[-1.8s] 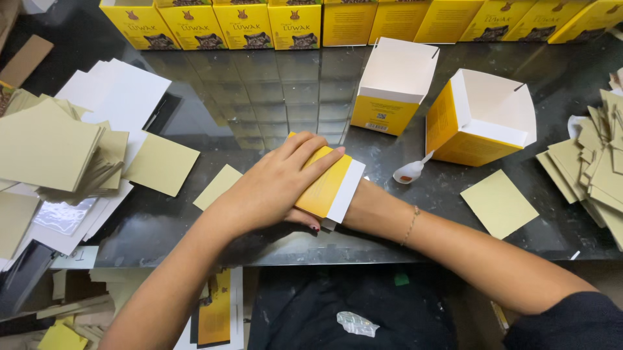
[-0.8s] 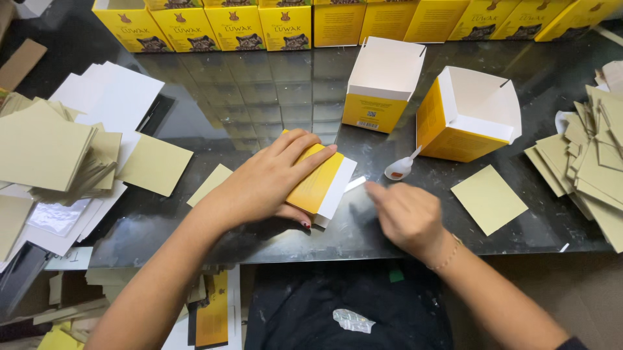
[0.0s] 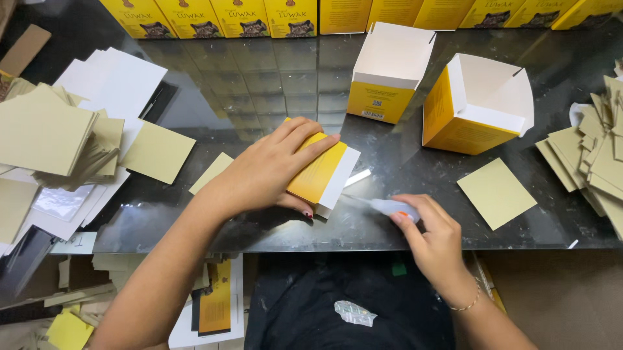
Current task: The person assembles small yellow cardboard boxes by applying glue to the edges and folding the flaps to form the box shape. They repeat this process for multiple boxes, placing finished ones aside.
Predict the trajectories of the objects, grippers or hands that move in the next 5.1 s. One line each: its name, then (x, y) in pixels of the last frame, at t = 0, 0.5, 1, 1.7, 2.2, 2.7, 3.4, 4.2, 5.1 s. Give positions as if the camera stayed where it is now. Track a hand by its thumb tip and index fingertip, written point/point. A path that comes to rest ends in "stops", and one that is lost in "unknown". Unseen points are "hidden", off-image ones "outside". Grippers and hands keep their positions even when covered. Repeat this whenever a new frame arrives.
small white glue bottle: (394, 208) (364, 210) (363, 210) (377, 175) (396, 187) (396, 152) stops
left hand: (314, 219)/(336, 139) (314, 219)/(335, 139) (314, 218)/(335, 138) (316, 219)/(336, 138) (316, 219)/(337, 137) (316, 218)/(337, 138) (311, 227)/(342, 149) stops
right hand: (396, 214)/(393, 201) (367, 214)/(364, 204) (365, 213)/(363, 203) (383, 178)/(383, 170) (393, 189)/(395, 182) (389, 162)/(399, 149) (339, 208)/(344, 208) (359, 184)/(360, 188) (347, 187)/(349, 193)

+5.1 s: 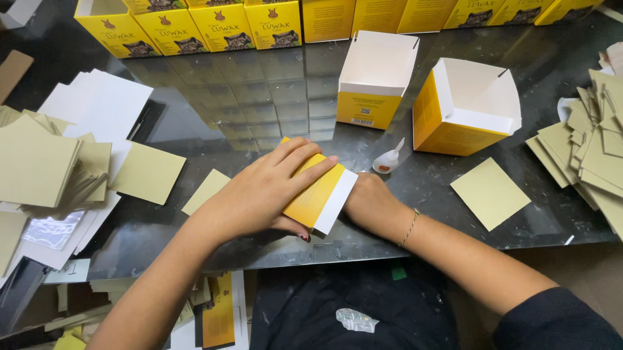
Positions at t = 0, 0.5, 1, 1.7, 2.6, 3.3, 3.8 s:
yellow cardboard box: (313, 190) (315, 192) (316, 191) (290, 203) (302, 201) (302, 201) (311, 198)
beige cardboard square: (206, 192) (206, 192) (206, 192) (206, 192) (234, 231) (305, 299) (386, 218)
left hand: (310, 241)/(333, 159) (309, 241)/(333, 161) (310, 240)/(331, 161) (300, 166)/(303, 98) (235, 216)/(178, 164) outside/(313, 282) (310, 252)/(327, 162)
right hand: (341, 196)/(343, 201) (361, 212)/(349, 212) (355, 235)/(330, 230) (326, 232)/(330, 231) (371, 225)/(354, 233) (336, 348)/(333, 306) (401, 227)/(391, 238)

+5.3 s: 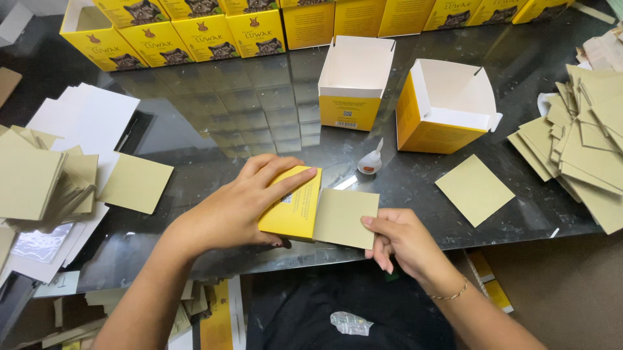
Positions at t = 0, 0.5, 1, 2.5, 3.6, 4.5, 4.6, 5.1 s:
yellow cardboard box: (290, 204) (289, 205) (289, 206) (285, 207) (288, 206) (283, 198) (284, 199) (276, 201)
small white glue bottle: (370, 162) (370, 162) (370, 162) (370, 162) (370, 162) (370, 162) (370, 162) (372, 194)
beige cardboard square: (346, 218) (317, 216) hidden hidden hidden hidden hidden hidden
left hand: (275, 247)/(312, 172) (278, 246)/(313, 175) (276, 247)/(312, 175) (284, 238)/(310, 178) (275, 238)/(317, 179) (252, 232)/(309, 173) (264, 248)/(306, 167) (269, 245)/(295, 162)
right hand: (362, 219)/(369, 239) (313, 220)/(308, 230) (317, 214)/(336, 218) (317, 228)/(314, 222) (333, 206)/(334, 200) (359, 198)/(356, 189) (375, 186)/(398, 170) (374, 203)/(367, 187)

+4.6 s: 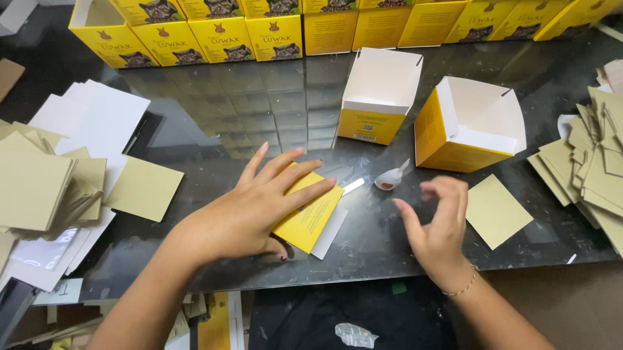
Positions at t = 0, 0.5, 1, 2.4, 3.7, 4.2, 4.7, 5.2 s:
small white glue bottle: (389, 179) (394, 208) (353, 246) (361, 219) (387, 180) stops
left hand: (281, 259)/(332, 180) (287, 256)/(320, 174) (295, 250)/(320, 174) (287, 252)/(319, 175) (297, 253)/(329, 177) stops
right hand: (398, 200)/(423, 185) (395, 216)/(387, 200) (363, 252)/(355, 238) (370, 223)/(367, 212) (339, 233)/(337, 228) (322, 230)/(329, 230) (317, 223)/(321, 222) (332, 206)/(332, 211)

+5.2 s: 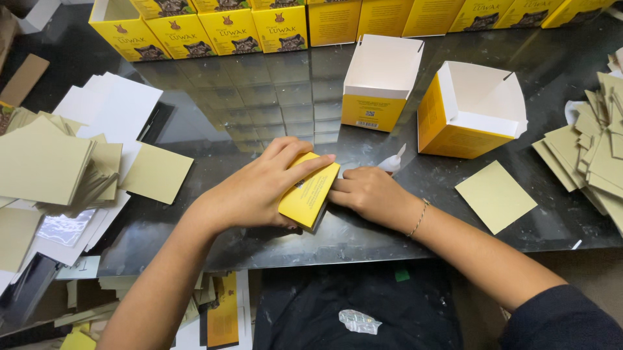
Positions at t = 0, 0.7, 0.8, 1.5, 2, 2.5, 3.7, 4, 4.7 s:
yellow cardboard box: (308, 192) (308, 192) (309, 192) (308, 191) (311, 191) (310, 190) (299, 180) (257, 155) outside
left hand: (304, 229)/(332, 159) (302, 230)/(333, 157) (302, 230)/(332, 157) (302, 229)/(332, 156) (305, 229)/(332, 158) (303, 225)/(332, 156) (298, 227)/(265, 144) (258, 172)/(261, 167) outside
right hand: (335, 190)/(335, 195) (337, 194)/(331, 193) (338, 193)/(332, 192) (327, 190)/(332, 192) (362, 217)/(319, 210) (351, 229)/(313, 220) (317, 216)/(322, 209) (326, 203)/(312, 188) (322, 209)/(316, 198)

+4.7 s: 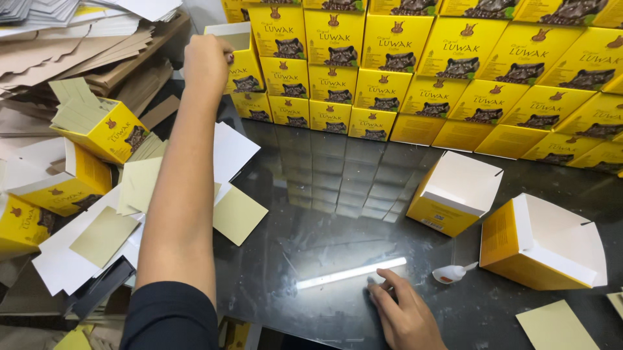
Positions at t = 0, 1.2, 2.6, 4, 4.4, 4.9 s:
yellow cardboard box: (236, 60) (250, 84) stops
yellow cardboard box: (454, 194) (454, 194) (376, 262) (381, 265) stops
left hand: (213, 60)/(230, 64) (286, 80)/(279, 86) (357, 304)/(368, 294) (383, 320)/(393, 292) (372, 308)/(379, 299) (373, 300)/(369, 296)
right hand: (377, 297)/(373, 284) (361, 310)/(384, 318) (394, 310)/(389, 299) (401, 307)/(402, 299) (410, 315)/(402, 302) (395, 308)/(400, 299)

